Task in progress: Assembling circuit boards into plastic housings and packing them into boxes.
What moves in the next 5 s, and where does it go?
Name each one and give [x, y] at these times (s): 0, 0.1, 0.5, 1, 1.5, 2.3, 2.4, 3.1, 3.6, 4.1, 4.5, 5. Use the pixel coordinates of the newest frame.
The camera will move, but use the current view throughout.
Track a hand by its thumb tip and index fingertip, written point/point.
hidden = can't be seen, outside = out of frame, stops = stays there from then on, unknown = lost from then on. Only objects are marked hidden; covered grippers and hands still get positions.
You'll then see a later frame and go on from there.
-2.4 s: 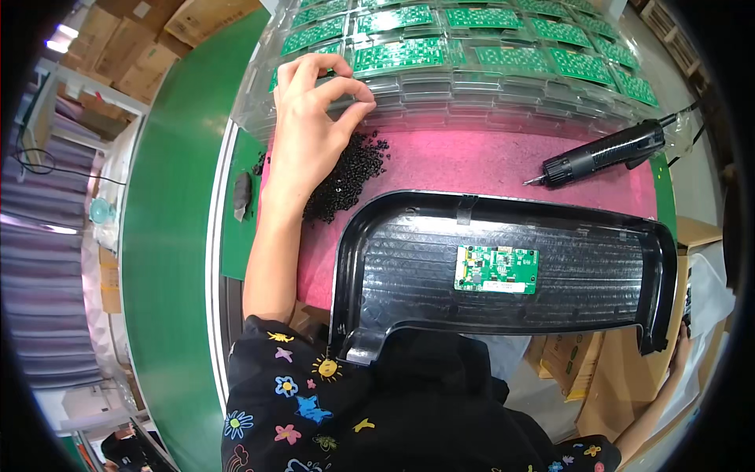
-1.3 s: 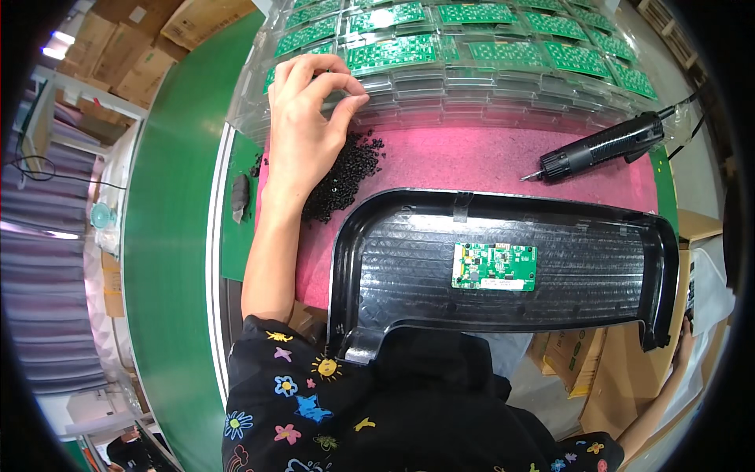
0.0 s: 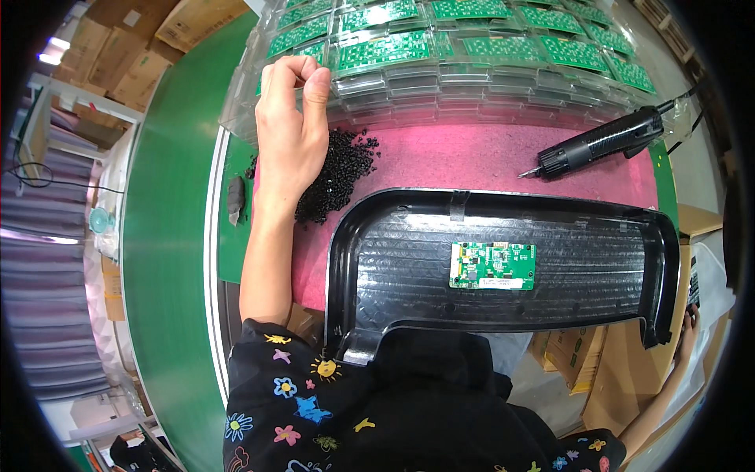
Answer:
left hand: [330, 72]/[317, 77] [332, 74]/[316, 79] [336, 81]/[318, 81] [339, 83]/[323, 84] [334, 86]/[322, 85] [339, 81]/[323, 79] [340, 81]/[324, 79] [349, 88]/[332, 85] [344, 88]/[323, 91] [342, 87]/[318, 95] [340, 86]/[313, 96] [338, 86]/[313, 99]

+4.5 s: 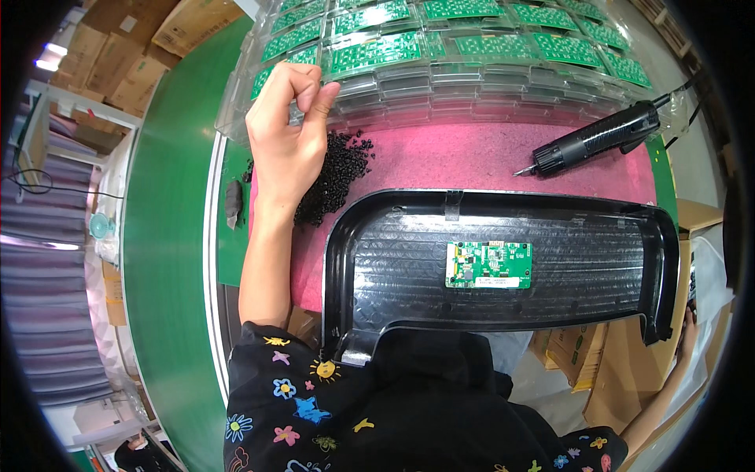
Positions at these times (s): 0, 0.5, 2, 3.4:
left hand: [333, 89]/[306, 99] [331, 88]/[306, 102] [350, 101]/[342, 95] [345, 143]/[344, 138]

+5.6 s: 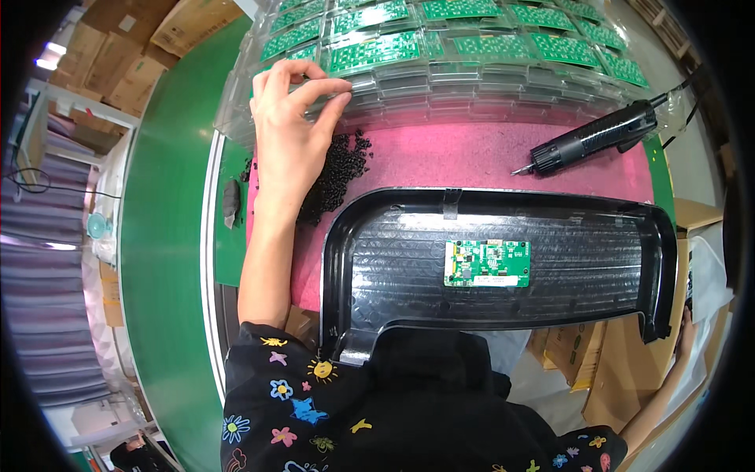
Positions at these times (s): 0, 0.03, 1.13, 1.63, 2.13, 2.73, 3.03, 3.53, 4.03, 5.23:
left hand: [343, 100]/[344, 87] [342, 100]/[343, 87] [360, 111]/[361, 102] [337, 84]/[327, 85] [345, 89]/[339, 84] [346, 96]/[344, 87] [348, 98]/[345, 90] [355, 108]/[350, 103] [344, 94]/[340, 85] [347, 105]/[344, 96]

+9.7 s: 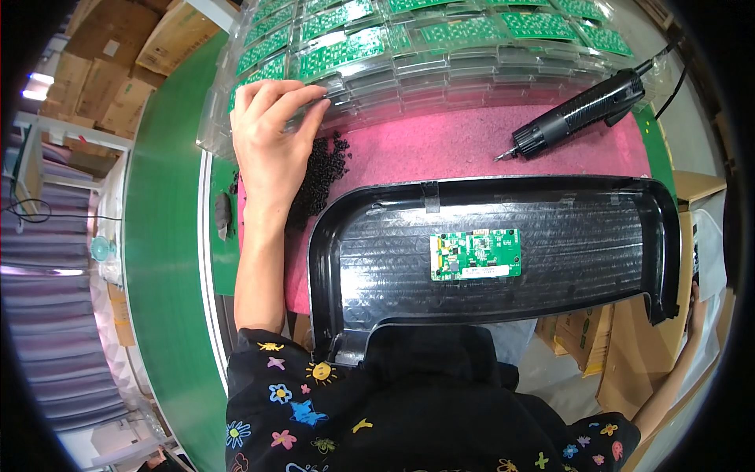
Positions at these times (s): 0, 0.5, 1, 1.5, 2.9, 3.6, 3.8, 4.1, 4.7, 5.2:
left hand: [319, 104]/[317, 90] [321, 104]/[317, 91] [321, 107]/[316, 94] [321, 106]/[313, 97] [327, 104]/[316, 95] [326, 97]/[318, 90] [323, 100]/[318, 92] [329, 103]/[320, 88] [331, 101]/[325, 93] [336, 105]/[334, 91]

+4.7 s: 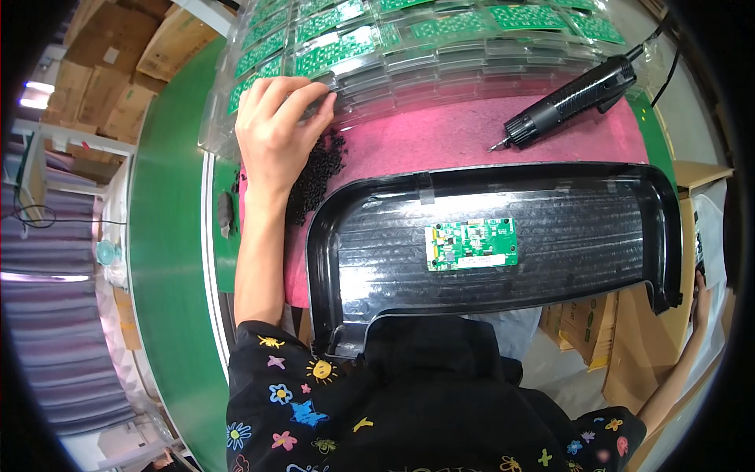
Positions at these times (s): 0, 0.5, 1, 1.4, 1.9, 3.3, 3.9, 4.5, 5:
left hand: [327, 100]/[320, 91] [332, 103]/[328, 89] [332, 108]/[334, 96] [331, 109]/[335, 100] [326, 104]/[326, 97] [326, 99]/[320, 92] [323, 97]/[318, 91] [327, 108]/[323, 101] [328, 109]/[325, 101]

